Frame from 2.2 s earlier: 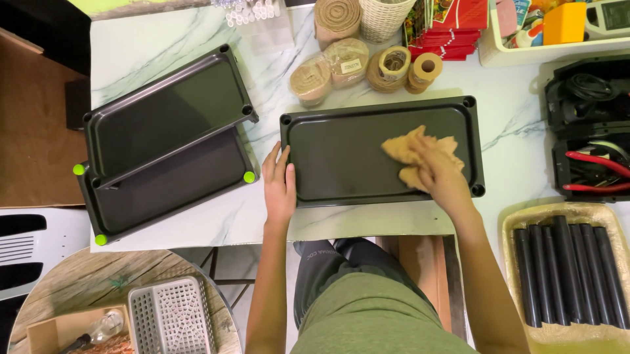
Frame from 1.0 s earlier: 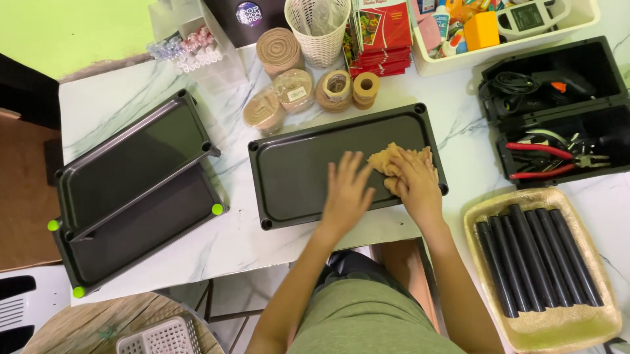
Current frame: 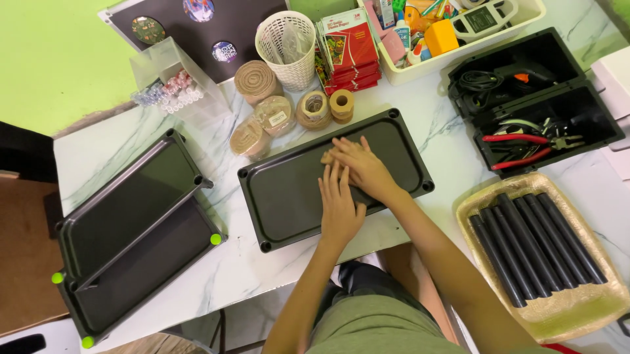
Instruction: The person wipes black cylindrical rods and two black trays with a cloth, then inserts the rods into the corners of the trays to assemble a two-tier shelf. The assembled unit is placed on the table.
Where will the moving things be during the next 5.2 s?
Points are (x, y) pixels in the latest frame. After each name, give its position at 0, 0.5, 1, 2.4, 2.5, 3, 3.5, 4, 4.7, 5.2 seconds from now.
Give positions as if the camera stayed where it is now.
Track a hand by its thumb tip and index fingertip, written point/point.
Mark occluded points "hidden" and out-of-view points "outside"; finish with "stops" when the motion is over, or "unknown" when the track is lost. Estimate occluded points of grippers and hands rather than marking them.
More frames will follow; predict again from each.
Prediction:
tan cloth: (335, 156) (386, 113) (321, 163) (436, 162) (439, 162) (449, 165) stops
black cylindrical rod: (497, 261) (497, 261) (497, 261) (497, 261) (497, 261) (497, 261) (491, 254) (446, 181) (422, 95) (399, 81)
left hand: (358, 203)/(346, 167) (359, 200)/(347, 170) (356, 197)/(342, 171) (371, 210)/(365, 195) (370, 209)/(366, 196) (391, 211)/(395, 207) (457, 257)/(477, 247) (408, 200)/(418, 183) (399, 122)/(394, 96) (393, 118)/(390, 106)
right hand: (343, 167)/(334, 149) (389, 121)/(388, 102) (326, 184)/(313, 169) (442, 160)/(449, 146) (435, 170)/(442, 156) (476, 235)/(480, 221) (484, 258)/(498, 247) (427, 230)/(421, 216) (408, 107)/(417, 94) (390, 105)/(404, 85)

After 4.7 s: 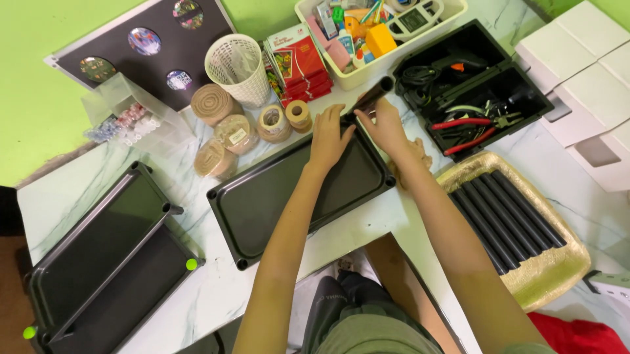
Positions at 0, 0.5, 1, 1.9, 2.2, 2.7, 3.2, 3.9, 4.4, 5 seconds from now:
black cylindrical rod: (367, 98) (344, 89) (347, 85) (348, 93) stops
left hand: (352, 127)/(342, 104) (347, 124)/(342, 113) (346, 122)/(340, 113) (346, 125)/(340, 115) (345, 127)/(338, 115) (343, 128)/(338, 114) (342, 128)/(337, 115) (346, 124)/(336, 119) (340, 130)/(336, 115) (345, 123)/(338, 114)
right hand: (357, 112)/(362, 99) (340, 113)/(349, 92) (331, 90)/(336, 83) (335, 98)/(342, 100) (334, 88)/(339, 97) (335, 86)/(341, 93) (333, 83)/(341, 98) (329, 107)/(343, 107) (333, 91)/(339, 102) (328, 106)/(341, 104)

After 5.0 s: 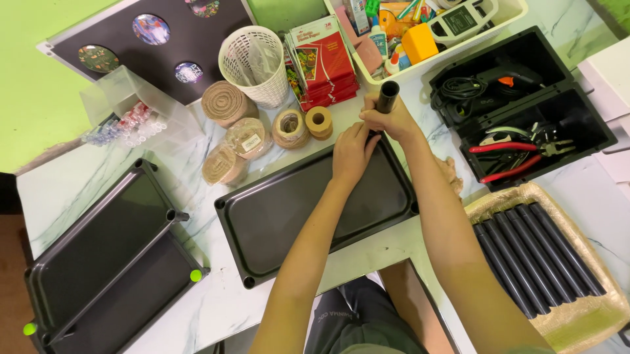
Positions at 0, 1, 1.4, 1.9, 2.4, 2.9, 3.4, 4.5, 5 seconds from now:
black cylindrical rod: (504, 270) (504, 270) (504, 270) (504, 270) (502, 293) (507, 272) (461, 207) (429, 209) (427, 213)
left hand: (378, 137)/(372, 126) (376, 141)/(370, 127) (374, 137)/(368, 125) (392, 180)/(394, 174) (465, 263)/(478, 251) (439, 255)/(442, 242) (405, 224)/(399, 213) (420, 211)/(418, 197) (418, 211)/(416, 198)
right hand: (362, 116)/(377, 115) (366, 98)/(375, 112) (361, 109)/(366, 108) (452, 219)/(461, 204) (468, 261)/(480, 249) (449, 269)/(457, 254) (450, 197)/(448, 191) (408, 209)/(424, 213) (408, 198)/(417, 211)

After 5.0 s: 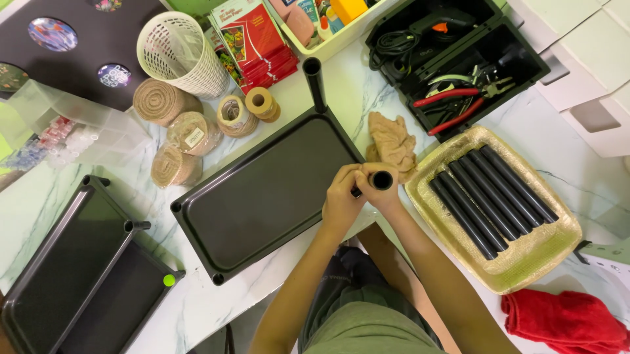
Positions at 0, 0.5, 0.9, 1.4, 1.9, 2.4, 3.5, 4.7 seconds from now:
black cylindrical rod: (372, 183) (372, 180) (371, 183) (373, 183) (372, 176) (368, 154) stops
black cylindrical rod: (463, 218) (463, 218) (463, 218) (463, 218) (463, 218) (459, 217) (283, 224) (156, 192)
left hand: (368, 182)/(363, 170) (367, 188)/(364, 173) (364, 189)/(363, 175) (368, 187)/(362, 177) (369, 190)/(365, 175) (359, 210)/(357, 204) (270, 261)/(259, 250) (190, 206)/(168, 198)
right hand: (357, 172)/(368, 183) (360, 159)/(370, 169) (353, 162)/(365, 177) (353, 173)/(367, 181) (353, 163)/(364, 172) (440, 211)/(450, 196) (295, 260)/(286, 256) (141, 196)/(156, 198)

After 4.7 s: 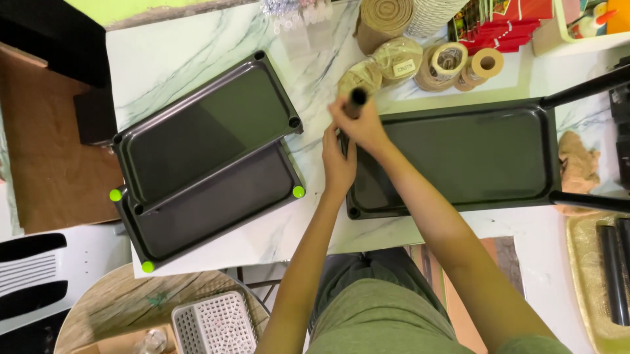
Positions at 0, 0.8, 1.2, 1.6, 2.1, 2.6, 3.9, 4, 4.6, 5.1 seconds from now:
black cylindrical rod: (351, 111) (345, 122) (345, 117) (347, 120) (349, 124) (387, 124) stops
black cylindrical rod: (614, 275) (614, 275) (614, 275) (614, 275) (614, 275) (614, 275) (568, 297) (556, 282) (461, 213) (435, 213)
left hand: (354, 139)/(340, 119) (351, 141)/(338, 119) (353, 140)/(340, 121) (353, 141)/(341, 120) (353, 141)/(341, 122) (392, 177)/(390, 163) (551, 276)/(584, 274) (531, 271)/(564, 262) (381, 209)/(372, 189) (363, 206)/(355, 187)
right hand: (331, 105)/(343, 115) (326, 113)/(338, 123) (333, 101)/(340, 115) (326, 106)/(339, 116) (324, 116)/(338, 123) (421, 194)/(433, 168) (617, 341)/outside (603, 327)/outside (452, 219)/(459, 209) (423, 214)/(428, 208)

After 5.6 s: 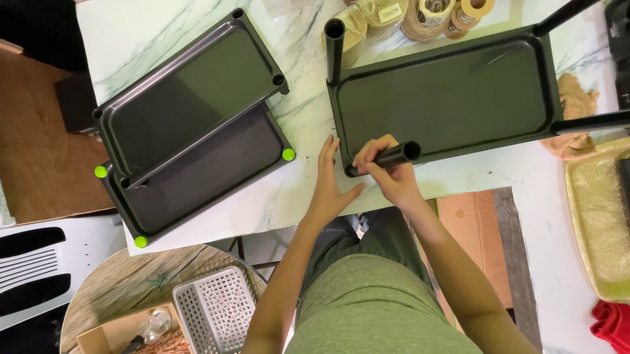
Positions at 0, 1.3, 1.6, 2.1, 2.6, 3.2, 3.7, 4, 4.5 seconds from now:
black cylindrical rod: (386, 159) (360, 176) (362, 176) (363, 173) (372, 168) stops
black rectangular tray: (189, 97) (189, 97) (189, 97) (189, 97) (189, 97) (189, 97) (194, 107) (171, 133) (243, 125)
left hand: (361, 185)/(336, 139) (362, 174)/(331, 143) (366, 175)/(353, 149) (366, 175)/(364, 157) (316, 187)/(313, 171) (244, 186)/(241, 175) (213, 191)/(209, 180) (170, 216)/(153, 214) (175, 233)/(162, 248)
right hand: (365, 163)/(371, 157) (338, 160)/(349, 170) (339, 161)/(351, 172) (337, 170)/(349, 174) (378, 196)/(393, 192) (248, 147)/(246, 130) (238, 103)/(231, 106) (227, 130)/(219, 125) (308, 158)/(299, 134)

